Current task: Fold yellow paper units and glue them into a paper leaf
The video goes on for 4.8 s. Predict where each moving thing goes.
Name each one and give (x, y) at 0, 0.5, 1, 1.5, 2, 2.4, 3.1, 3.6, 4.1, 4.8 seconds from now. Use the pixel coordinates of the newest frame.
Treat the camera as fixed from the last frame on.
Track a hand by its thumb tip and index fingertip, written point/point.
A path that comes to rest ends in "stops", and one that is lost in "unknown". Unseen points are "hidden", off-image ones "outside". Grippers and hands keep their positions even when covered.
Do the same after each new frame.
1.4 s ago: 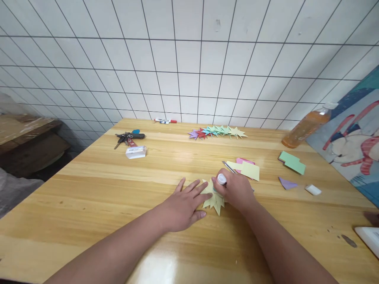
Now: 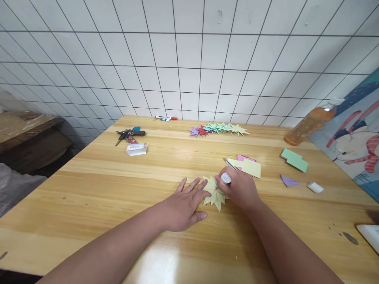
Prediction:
green and white glue stick: (225, 179) (220, 185) (215, 184) (223, 186) (226, 188) (221, 190) (223, 183) (227, 187) (225, 187) (228, 181)
right hand: (218, 176)/(223, 179) (211, 183)/(216, 184) (207, 184)/(213, 182) (214, 185)/(219, 187) (217, 185)/(221, 188) (213, 188)/(217, 190) (214, 181)/(219, 182) (219, 185)/(222, 188) (215, 187)/(220, 189) (221, 177)/(225, 181)

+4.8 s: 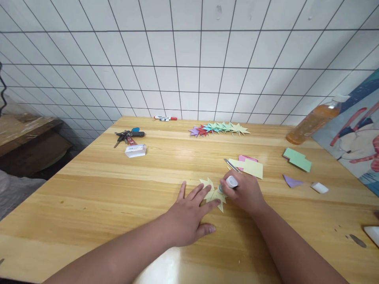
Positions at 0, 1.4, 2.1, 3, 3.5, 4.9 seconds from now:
green and white glue stick: (229, 183) (221, 187) (223, 183) (278, 153) (275, 158) (275, 159)
yellow folded paper leaf: (213, 194) (211, 194) (212, 193) (199, 184) (198, 183) (202, 182)
thin yellow paper stem: (232, 171) (232, 171) (232, 171) (232, 171) (232, 171) (206, 182)
left hand: (214, 231)/(220, 202) (214, 228)/(221, 200) (214, 229)/(220, 201) (178, 174)/(186, 166) (187, 186)/(186, 185) (193, 187)/(199, 176)
right hand: (222, 179)/(226, 183) (212, 186)/(217, 186) (215, 181)/(220, 184) (274, 155)/(278, 150) (270, 162)/(273, 160) (211, 183)/(209, 185)

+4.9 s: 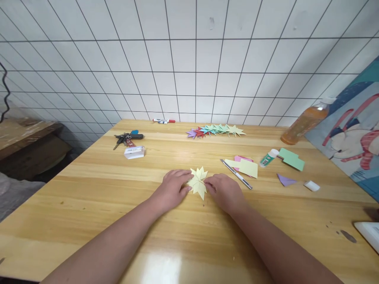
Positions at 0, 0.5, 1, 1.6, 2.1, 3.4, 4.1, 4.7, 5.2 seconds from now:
yellow folded paper leaf: (198, 181) (198, 182) (198, 183) (199, 183) (198, 183) (204, 194) stops
thin yellow paper stem: (203, 181) (202, 182) (202, 184) (203, 183) (202, 185) (204, 206) stops
small yellow paper strip: (232, 163) (232, 163) (232, 163) (232, 163) (232, 163) (232, 164) (227, 163) (202, 192) (204, 191)
left hand: (190, 186)/(196, 176) (189, 186)/(195, 170) (189, 181)/(191, 179) (191, 185)/(194, 178) (196, 190)/(194, 182) (189, 184)/(198, 183) (193, 181)/(198, 178) (198, 186)/(196, 190) (199, 188)/(194, 193)
right hand: (207, 183)/(205, 184) (208, 185)/(204, 184) (208, 185)/(204, 184) (208, 186)/(205, 189) (208, 186)/(203, 181) (239, 169)/(234, 163) (231, 167)/(235, 166) (209, 189)/(210, 190) (213, 188)/(209, 189)

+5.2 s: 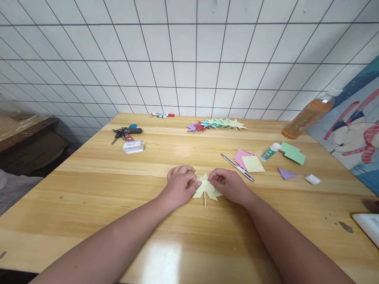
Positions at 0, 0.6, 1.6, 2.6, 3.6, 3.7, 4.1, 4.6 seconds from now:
yellow folded paper leaf: (205, 189) (205, 189) (205, 188) (205, 182) (203, 175) stops
thin yellow paper stem: (205, 200) (205, 200) (205, 200) (205, 199) (200, 184) stops
left hand: (200, 182)/(195, 187) (199, 183)/(195, 187) (200, 184)/(201, 183) (207, 217)/(209, 188) (199, 192)/(201, 168) (200, 194)/(203, 170) (205, 196)/(209, 174) (199, 193)/(208, 173)
right hand: (213, 182)/(209, 183) (215, 183)/(206, 186) (207, 184)/(211, 182) (210, 209)/(203, 186) (211, 190)/(209, 165) (211, 188)/(208, 166) (208, 191)/(207, 168) (212, 182)/(210, 177)

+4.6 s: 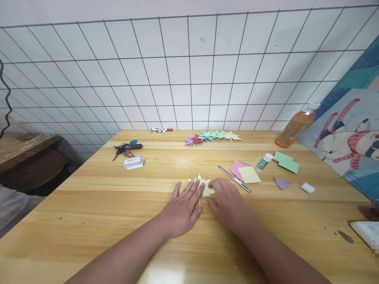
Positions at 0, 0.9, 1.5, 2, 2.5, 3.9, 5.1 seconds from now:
yellow folded paper leaf: (203, 187) (198, 184) (193, 182) (197, 212) (199, 211) (200, 215) (194, 184)
thin yellow paper stem: (200, 200) (205, 193) (197, 193) stops
left hand: (198, 207)/(206, 186) (162, 171)/(166, 159) (191, 185)/(191, 178) (187, 204)/(194, 207) (185, 206)/(192, 210) (187, 204)/(193, 206) (191, 184)/(189, 178)
right hand: (210, 196)/(208, 190) (206, 191)/(207, 197) (200, 195)/(201, 197) (214, 204)/(204, 205) (216, 203)/(210, 211) (217, 203)/(206, 204) (196, 200)/(196, 208)

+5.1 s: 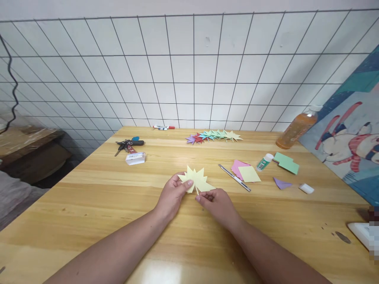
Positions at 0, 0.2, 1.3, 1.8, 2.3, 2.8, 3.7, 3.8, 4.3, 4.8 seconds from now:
yellow folded paper leaf: (195, 180) (197, 178) (211, 166) (233, 130) (235, 133) (237, 136) (240, 133) stops
thin yellow paper stem: (197, 191) (199, 189) (215, 176) hidden hidden hidden hidden hidden hidden hidden
yellow square paper sheet: (249, 174) (249, 174) (249, 174) (249, 174) (249, 174) (249, 174) (247, 172) (247, 173) (224, 183) (207, 185)
left hand: (192, 181)/(190, 174) (191, 180)/(188, 174) (178, 173)/(178, 166) (190, 178)/(193, 181) (190, 181)/(193, 183) (190, 181)/(193, 183) (190, 180)/(193, 182) (190, 181)/(193, 183) (197, 179)/(214, 197) (203, 180)/(205, 185)
right hand: (197, 196)/(196, 204) (199, 194)/(198, 199) (219, 179)/(217, 183) (236, 138)/(235, 141) unknown

